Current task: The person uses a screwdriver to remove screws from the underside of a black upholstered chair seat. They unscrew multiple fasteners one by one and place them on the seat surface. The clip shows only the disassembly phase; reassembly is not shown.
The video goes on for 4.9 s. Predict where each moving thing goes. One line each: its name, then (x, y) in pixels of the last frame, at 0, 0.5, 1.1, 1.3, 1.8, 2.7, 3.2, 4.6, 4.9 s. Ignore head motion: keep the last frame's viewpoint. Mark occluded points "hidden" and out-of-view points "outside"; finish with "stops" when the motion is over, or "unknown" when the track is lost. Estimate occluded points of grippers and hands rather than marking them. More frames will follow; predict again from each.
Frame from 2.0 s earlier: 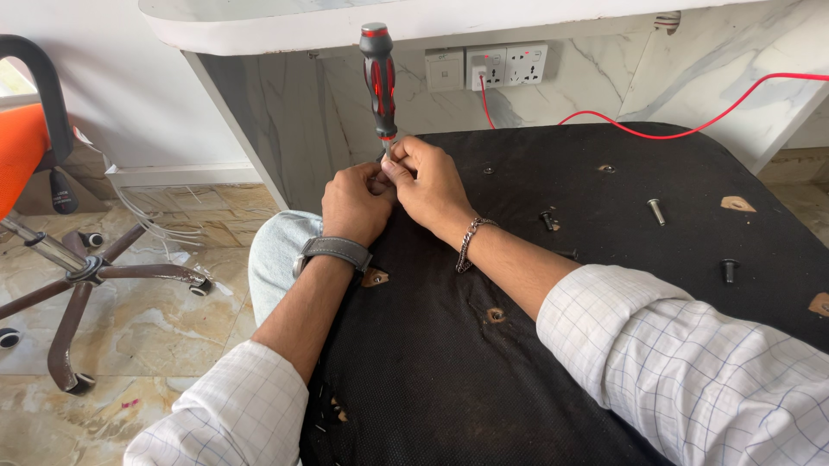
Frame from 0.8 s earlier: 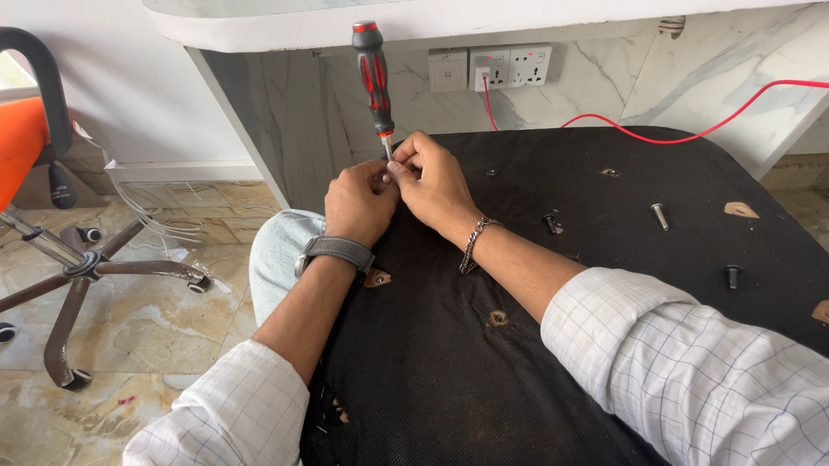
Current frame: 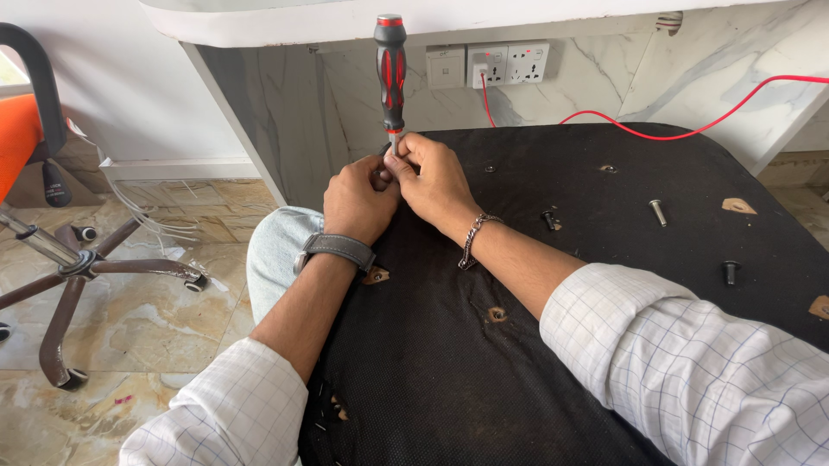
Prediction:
red and black screwdriver: (392, 89) (390, 88) (387, 88) (388, 88) (393, 93) (394, 91) (380, 92) (369, 93) (378, 89)

